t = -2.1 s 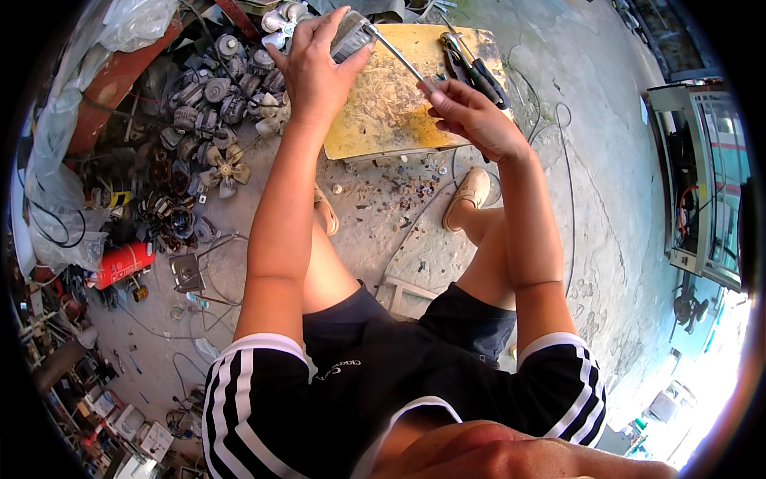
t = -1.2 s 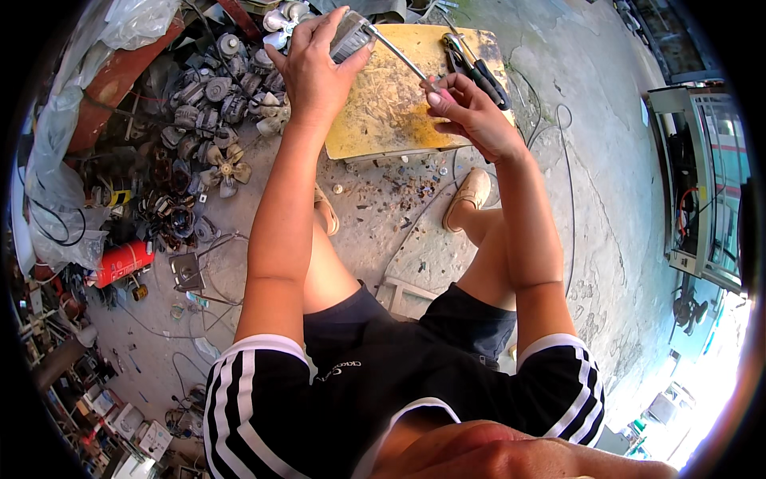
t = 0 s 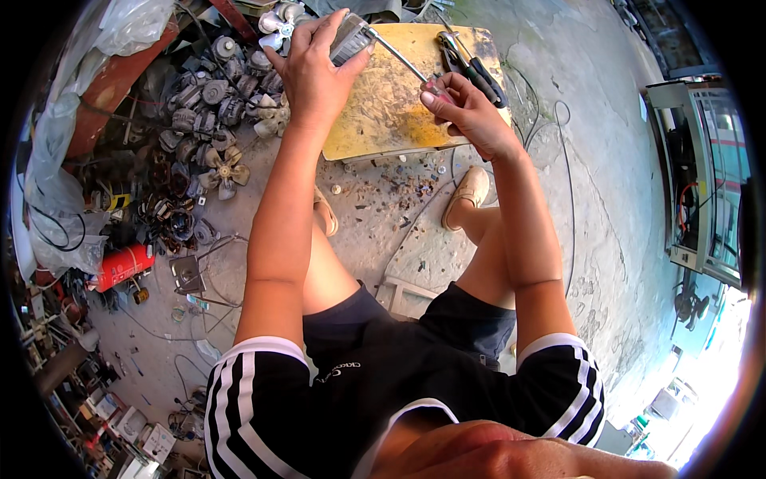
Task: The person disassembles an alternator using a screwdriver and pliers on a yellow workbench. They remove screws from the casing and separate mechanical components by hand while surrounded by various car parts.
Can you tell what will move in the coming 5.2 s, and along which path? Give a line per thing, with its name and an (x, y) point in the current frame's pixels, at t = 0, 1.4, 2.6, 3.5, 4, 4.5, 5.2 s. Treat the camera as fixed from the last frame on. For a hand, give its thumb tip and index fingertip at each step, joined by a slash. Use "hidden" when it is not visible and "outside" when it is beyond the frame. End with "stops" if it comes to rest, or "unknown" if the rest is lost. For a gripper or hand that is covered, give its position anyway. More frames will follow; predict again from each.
gray metal motor: (347, 40) (348, 41) (349, 43) (394, 60) (402, 58) stops
red-handled socket screwdriver: (430, 84) (429, 88) (428, 93) (445, 72) (456, 67) (460, 66) (464, 64)
left hand: (370, 52)/(347, 14) (368, 53)/(347, 16) (369, 56)/(348, 17) (411, 75)/(395, 38) (418, 71)/(402, 36) stops
right hand: (428, 90)/(419, 95) (433, 85)/(421, 96) (427, 92)/(420, 99) (429, 74)/(424, 56) (437, 72)/(428, 53) (437, 67)/(428, 51) (435, 64)/(429, 56)

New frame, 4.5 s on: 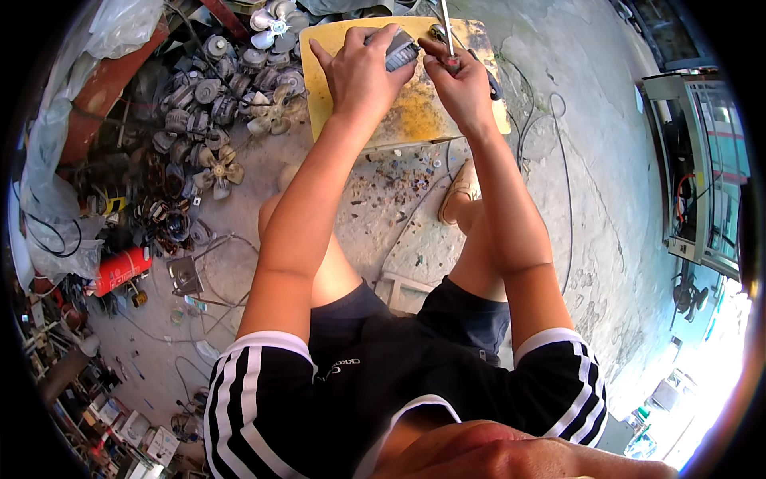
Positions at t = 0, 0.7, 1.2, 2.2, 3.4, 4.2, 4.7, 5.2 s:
gray metal motor: (394, 50) (393, 50) (393, 50) (393, 51) (408, 71) (399, 54) (390, 59) (392, 57)
red-handled socket screwdriver: (452, 57) (457, 56) (457, 56) (454, 56) (458, 44) (461, 46) (466, 48) (460, 50)
left hand: (411, 63)/(393, 27) (410, 63)/(393, 28) (411, 63)/(394, 28) (410, 65)/(395, 29) (409, 86)/(426, 26) (411, 73)/(391, 2) (392, 98)/(361, 43) (387, 88)/(366, 45)
right hand: (429, 59)/(420, 44) (427, 56)/(421, 48) (424, 54)/(424, 47) (423, 54)/(424, 53) (422, 42)/(425, 43) (434, 52)/(448, 58) (447, 48)/(445, 43) (444, 52)/(444, 46)

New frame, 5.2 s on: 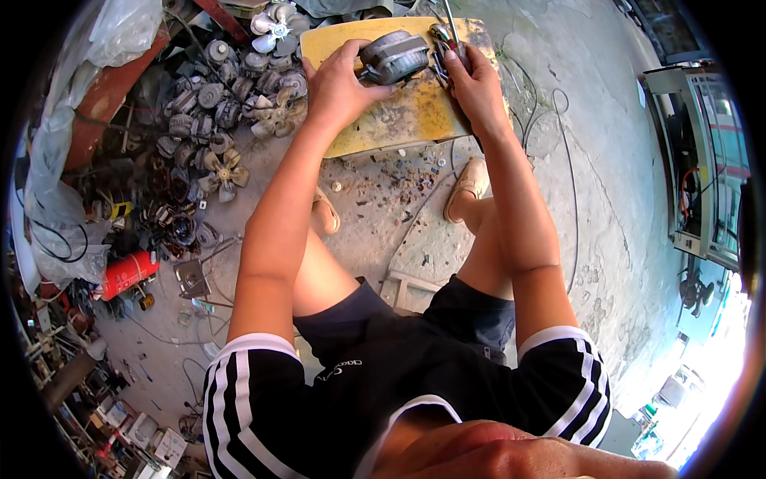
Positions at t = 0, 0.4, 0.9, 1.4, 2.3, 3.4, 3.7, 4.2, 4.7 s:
gray metal motor: (394, 57) (350, 46) (359, 47) stops
red-handled socket screwdriver: (461, 49) (445, 50) (458, 72) (456, 72) (441, 78) (440, 83) (444, 78) (442, 79) (441, 84)
left hand: (390, 89)/(367, 46) (364, 63)/(333, 27) (373, 65)/(346, 18) (377, 63)/(356, 22) (377, 63)/(357, 23) (378, 63)/(361, 21) (373, 62)/(359, 22) stops
right hand: (445, 52)/(445, 45) (448, 55)/(441, 48) (466, 68)/(455, 72) (464, 67)/(452, 72) (455, 66)/(436, 81) (458, 72)/(434, 82) (457, 72)/(441, 76) (455, 75)/(439, 83) (458, 78)/(434, 92)

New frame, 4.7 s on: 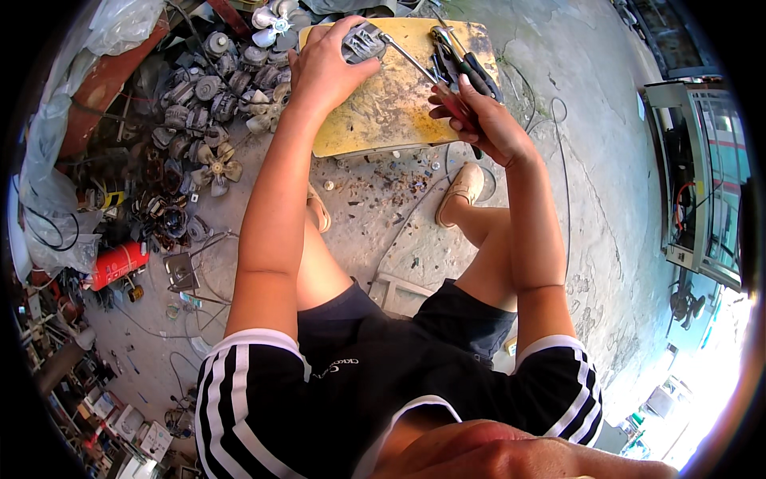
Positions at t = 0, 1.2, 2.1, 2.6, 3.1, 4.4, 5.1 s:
right hand: (457, 82)/(432, 95) (448, 91)/(436, 95) (444, 91)/(434, 95) (443, 91)/(437, 96) (446, 88)/(436, 94) stops

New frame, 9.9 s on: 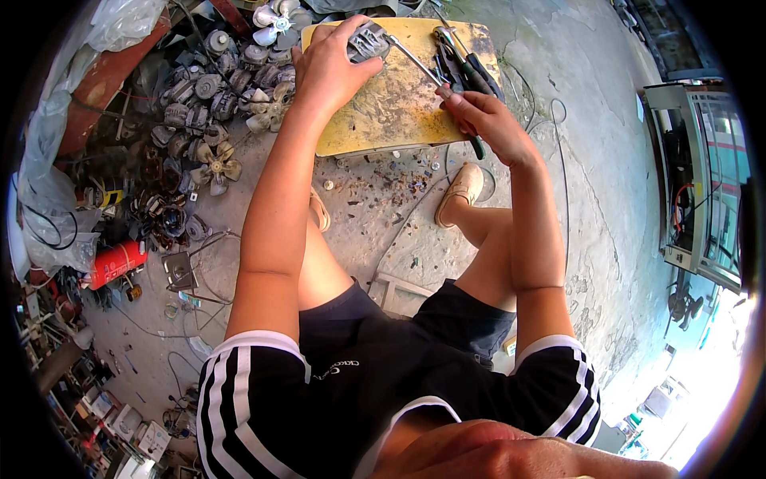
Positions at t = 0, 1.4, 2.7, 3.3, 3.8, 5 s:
gray metal motor: (366, 44) (366, 44) (366, 43) (366, 44) (365, 45) (388, 66)
red-handled socket screwdriver: (443, 89) (444, 90) (444, 91) (443, 92) (448, 89) (447, 66)
left hand: (375, 62)/(366, 19) (375, 61)/(366, 18) (374, 62)/(365, 18) (374, 61)/(366, 18) (375, 62)/(363, 19) (401, 87)/(384, 42)
right hand: (447, 97)/(443, 106) (452, 91)/(442, 100) (444, 94)/(439, 100) (445, 94)/(438, 103) (439, 99)/(452, 99) (421, 68)/(420, 62)

